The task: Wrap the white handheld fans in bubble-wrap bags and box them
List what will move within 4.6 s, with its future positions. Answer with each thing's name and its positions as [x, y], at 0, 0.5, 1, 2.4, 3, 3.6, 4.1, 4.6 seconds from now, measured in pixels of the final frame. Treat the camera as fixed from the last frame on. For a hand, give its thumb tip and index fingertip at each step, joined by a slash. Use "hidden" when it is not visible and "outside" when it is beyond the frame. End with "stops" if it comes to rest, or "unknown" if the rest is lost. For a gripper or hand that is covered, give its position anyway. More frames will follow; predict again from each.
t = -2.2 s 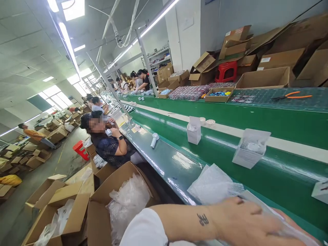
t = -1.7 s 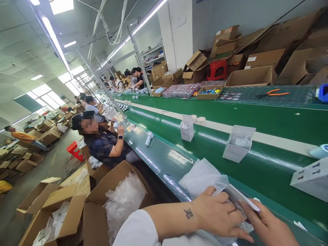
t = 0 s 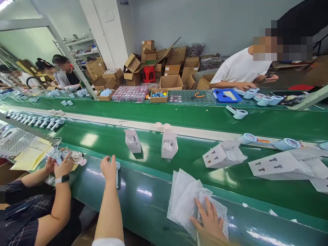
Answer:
white handheld fan: [117, 174] [158, 198] outside outside outside outside hidden outside
bubble-wrap bag: [213, 215] [213, 215] [226, 240] hidden outside hidden hidden outside
left hand: [115, 155]/[112, 156] [165, 206]/[162, 205] outside outside outside unknown
right hand: [193, 214]/[195, 200] [207, 214]/[201, 210] outside unknown

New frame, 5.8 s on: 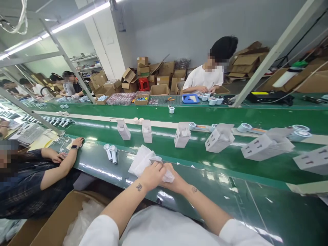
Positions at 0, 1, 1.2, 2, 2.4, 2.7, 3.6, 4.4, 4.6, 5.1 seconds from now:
white product box: [165, 174] [104, 129] [106, 124] [111, 128] stops
white handheld fan: [114, 153] [114, 153] [114, 153] [135, 158] [150, 162] [173, 181] [163, 192] [165, 194] [169, 196] [165, 193]
bubble-wrap bag: hidden hidden hidden [141, 164] [141, 164] [143, 166] [153, 170] [151, 165] [152, 166] [158, 164]
left hand: [163, 177]/[164, 171] [101, 133]/[103, 134] [104, 128]/[106, 129] unknown
right hand: [161, 183]/[161, 170] [146, 168]/[151, 160] [144, 171]/[146, 162] [143, 166]/[147, 162] [149, 156]/[149, 158] [170, 173]/[170, 175] [158, 182]/[159, 182] [160, 181]/[162, 177] [162, 182]/[162, 178] [161, 179]/[164, 182]

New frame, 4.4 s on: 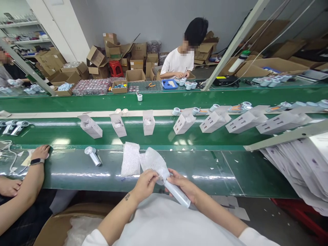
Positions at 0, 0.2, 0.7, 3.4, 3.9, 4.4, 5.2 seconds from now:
white handheld fan: [173, 188] [177, 189] [171, 187] [141, 191] [141, 162] [133, 172] [138, 164]
bubble-wrap bag: [154, 163] [155, 164] [158, 158] [138, 190] [139, 161] [133, 171] [138, 164]
white product box: hidden hidden hidden [172, 163] [152, 166] [151, 167] [145, 169]
left hand: [157, 177]/[158, 180] [158, 176]/[161, 179] [150, 178]/[154, 177] [119, 182]/[126, 181] [123, 162]/[126, 161] [116, 175]/[119, 173] [130, 171]/[130, 170]
right hand: [167, 178]/[165, 170] [169, 178]/[164, 171] [165, 174]/[168, 175] [191, 165]/[185, 163] [159, 155]/[153, 152] [152, 179]/[147, 158] [152, 175]/[149, 161]

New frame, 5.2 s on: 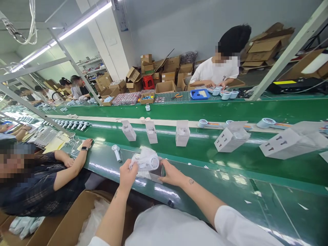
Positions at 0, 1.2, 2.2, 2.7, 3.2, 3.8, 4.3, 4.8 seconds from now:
white product box: [155, 173] [145, 161] [120, 128] stops
white handheld fan: [117, 152] [117, 152] [117, 152] [134, 154] [159, 177] [156, 178] [170, 183] [184, 199]
bubble-wrap bag: hidden hidden [143, 159] [143, 159] [143, 161] [150, 163] [158, 169] [171, 179]
left hand: [137, 165]/[137, 165] [137, 165]/[140, 165] [113, 136]/[112, 135] [135, 159]/[137, 163] [136, 174]/[140, 172] [149, 171]/[150, 174] [155, 169]/[153, 173] [166, 184]/[164, 188]
right hand: [159, 178]/[158, 166] [159, 163]/[161, 149] [142, 172]/[144, 164] [140, 152]/[140, 155] [159, 173]/[159, 173] [154, 175]/[153, 173] [170, 177]/[166, 174] [181, 195]/[175, 191]

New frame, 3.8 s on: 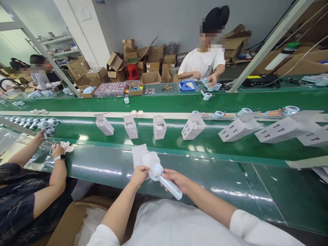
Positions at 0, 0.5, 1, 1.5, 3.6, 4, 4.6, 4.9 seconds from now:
white handheld fan: [165, 181] [183, 185] [202, 202] [210, 243] hidden outside [153, 160] [152, 158]
bubble-wrap bag: [150, 161] [162, 168] [178, 178] [185, 188] hidden outside [150, 157] [151, 156]
white product box: hidden hidden hidden hidden hidden outside [161, 168] [160, 166]
left hand: [152, 172]/[152, 174] [160, 170]/[158, 174] [175, 185]/[173, 189] [179, 214]/[187, 215] unknown
right hand: [161, 177]/[158, 174] [181, 178]/[174, 174] [198, 196]/[187, 191] [203, 224]/[196, 211] unknown

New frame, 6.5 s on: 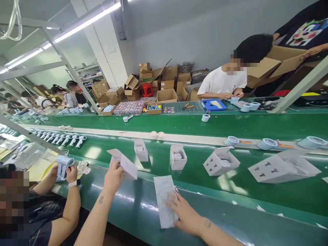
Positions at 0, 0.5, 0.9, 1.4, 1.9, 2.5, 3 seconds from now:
white product box: [124, 164] [121, 148] [122, 147] [125, 152] stops
bubble-wrap bag: [166, 200] [166, 200] [161, 201] [166, 202] outside outside outside
left hand: [122, 172]/[124, 172] [120, 151]/[121, 152] [118, 150]/[122, 150] [159, 224]/[162, 224] outside outside outside
right hand: [177, 224]/[166, 201] [172, 219]/[166, 213] [173, 222]/[166, 213] [179, 223]/[172, 218] outside outside outside

